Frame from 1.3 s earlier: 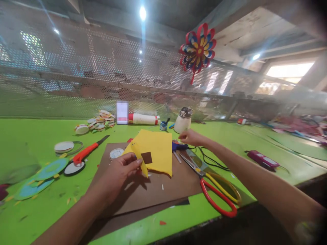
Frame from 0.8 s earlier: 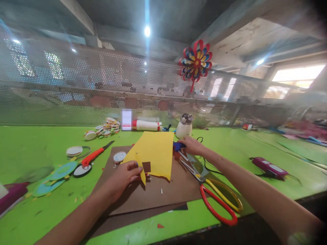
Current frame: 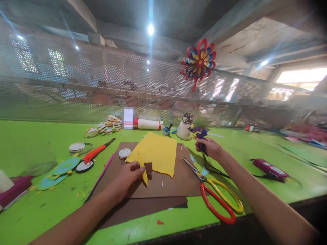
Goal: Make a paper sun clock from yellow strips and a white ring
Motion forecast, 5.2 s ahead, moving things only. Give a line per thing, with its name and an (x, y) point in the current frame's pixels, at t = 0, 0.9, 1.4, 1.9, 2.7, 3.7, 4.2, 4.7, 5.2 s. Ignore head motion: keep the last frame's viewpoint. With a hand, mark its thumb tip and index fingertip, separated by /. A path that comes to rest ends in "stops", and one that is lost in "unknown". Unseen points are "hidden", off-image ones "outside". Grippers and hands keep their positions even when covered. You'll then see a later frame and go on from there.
yellow pointed paper strip: (144, 170) (139, 163) (140, 163) (140, 164) (141, 165) (136, 157) (137, 160) (139, 165) (144, 167)
small brown paper square: (148, 167) (145, 161) (146, 162) (146, 162) (147, 163) (143, 156) (143, 159) (145, 162) (150, 167)
blue hot glue gun: (201, 137) (170, 157) (170, 157) (169, 158) (169, 157) (182, 141) (184, 145) (183, 151) (183, 151)
left hand: (149, 169)/(145, 170) (144, 162)/(144, 164) (146, 162)/(145, 166) (146, 163)/(145, 166) (145, 164)/(144, 168) (142, 158)/(143, 157) (142, 161)/(143, 160) (144, 163)/(142, 165) (150, 167)/(149, 168)
right hand: (194, 139)/(191, 139) (173, 165)/(173, 172) (173, 167)/(174, 173) (173, 168)/(176, 174) (173, 166)/(177, 175) (182, 148)/(184, 149) (186, 148)/(185, 145) (182, 145)/(181, 144) (152, 169)/(155, 175)

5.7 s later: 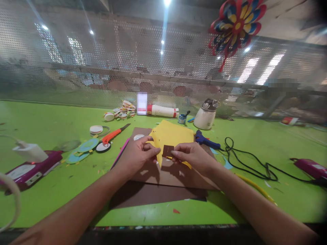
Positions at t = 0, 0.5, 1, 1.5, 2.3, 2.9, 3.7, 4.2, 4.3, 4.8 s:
yellow pointed paper strip: (158, 150) (163, 151) (164, 153) (164, 155) (163, 156) stops
small brown paper square: (168, 151) (168, 152) (168, 153) (167, 154) (167, 155) (167, 155) (168, 154) (168, 154) (168, 154) (162, 154)
left hand: (162, 150)/(160, 147) (162, 149)/(160, 159) (163, 155)/(156, 163) (162, 155)/(157, 160) (163, 156)/(157, 159) (164, 153)/(156, 158) (168, 160)/(160, 165) (167, 161)/(158, 165) stops
right hand: (171, 153)/(175, 161) (171, 155)/(175, 163) (170, 156)/(173, 163) (168, 157)/(171, 164) (168, 158)/(172, 166) (168, 158)/(172, 166) (169, 157)/(173, 165) (168, 159)/(172, 166) (169, 159)/(172, 166) (169, 156)/(169, 163)

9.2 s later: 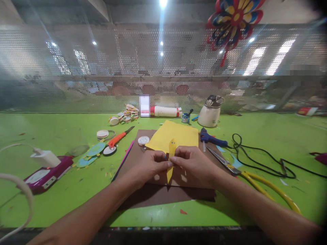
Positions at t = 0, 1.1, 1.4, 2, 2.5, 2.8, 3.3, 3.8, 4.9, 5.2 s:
yellow pointed paper strip: (171, 159) (167, 155) (165, 159) (164, 159) (166, 160) (167, 160) (166, 168) (167, 164) (185, 138) (183, 140)
small brown paper square: (168, 156) (171, 153) (169, 156) (168, 156) (170, 157) (170, 157) (170, 164) (171, 162) (185, 137) (182, 139)
small round white container: (144, 140) (144, 140) (144, 140) (144, 140) (144, 140) (144, 140) (145, 138) (137, 132) (136, 150) (104, 126)
left hand: (176, 163)/(169, 168) (173, 157)/(167, 160) (172, 157)/(169, 159) (172, 157)/(166, 161) (165, 146)/(166, 153) (140, 129)/(139, 131) (151, 136)/(151, 132) (141, 137)/(140, 121) (137, 156)/(143, 146) (112, 130)/(110, 117)
right hand: (170, 158)/(176, 164) (169, 158)/(174, 165) (168, 162)/(171, 168) (168, 162)/(169, 166) (170, 160)/(172, 164) (170, 162)/(174, 165) (172, 168)/(174, 173) (173, 165)/(174, 169) (189, 139)/(189, 142) (186, 142)/(187, 146)

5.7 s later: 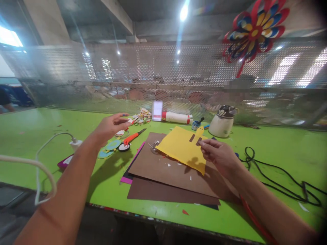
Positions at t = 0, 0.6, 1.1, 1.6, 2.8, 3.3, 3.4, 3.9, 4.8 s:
yellow pointed paper strip: (196, 140) (195, 140) (189, 148) (187, 149) (185, 150) (187, 145) (184, 144) (173, 145) (173, 148)
small brown paper square: (195, 140) (194, 140) (190, 147) (187, 148) (184, 150) (185, 146) (184, 144) (175, 147) (177, 149)
small round white container: (128, 122) (127, 118) (155, 145) (155, 150) (149, 149) stops
white round disc: hidden hidden hidden (164, 141) (160, 135) (168, 141) (172, 144) (170, 146) (171, 150)
left hand: (133, 125)/(132, 117) (135, 118)/(133, 114) (156, 152)/(161, 149) (155, 154)/(165, 145) (160, 131)/(159, 128) (165, 140)/(167, 136) (169, 143)/(172, 140) (173, 152)/(174, 146) (178, 152)/(178, 148)
right hand: (199, 143)/(200, 146) (198, 143)/(199, 148) (194, 150)/(195, 153) (192, 150)/(193, 154) (188, 154)/(191, 157) (190, 148)/(191, 153) (188, 147)/(189, 152) (178, 150)/(179, 154) (179, 153)/(180, 156)

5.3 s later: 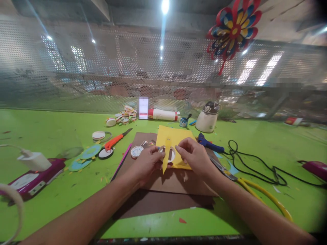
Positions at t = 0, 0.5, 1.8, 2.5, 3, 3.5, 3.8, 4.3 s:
yellow pointed paper strip: (167, 154) (166, 156) hidden (148, 137) (153, 141) stops
yellow paper sheet: (176, 142) (176, 142) (178, 147) (178, 148) (179, 149) stops
white round disc: (168, 155) (169, 158) hidden (144, 140) (146, 140) (149, 140) stops
right hand: (175, 147)/(179, 150) (172, 150)/(174, 155) (190, 172)/(186, 169) (180, 170)/(180, 169) (181, 172)/(179, 171) (184, 174)/(179, 167) (180, 175)/(177, 174) (183, 175)/(181, 180)

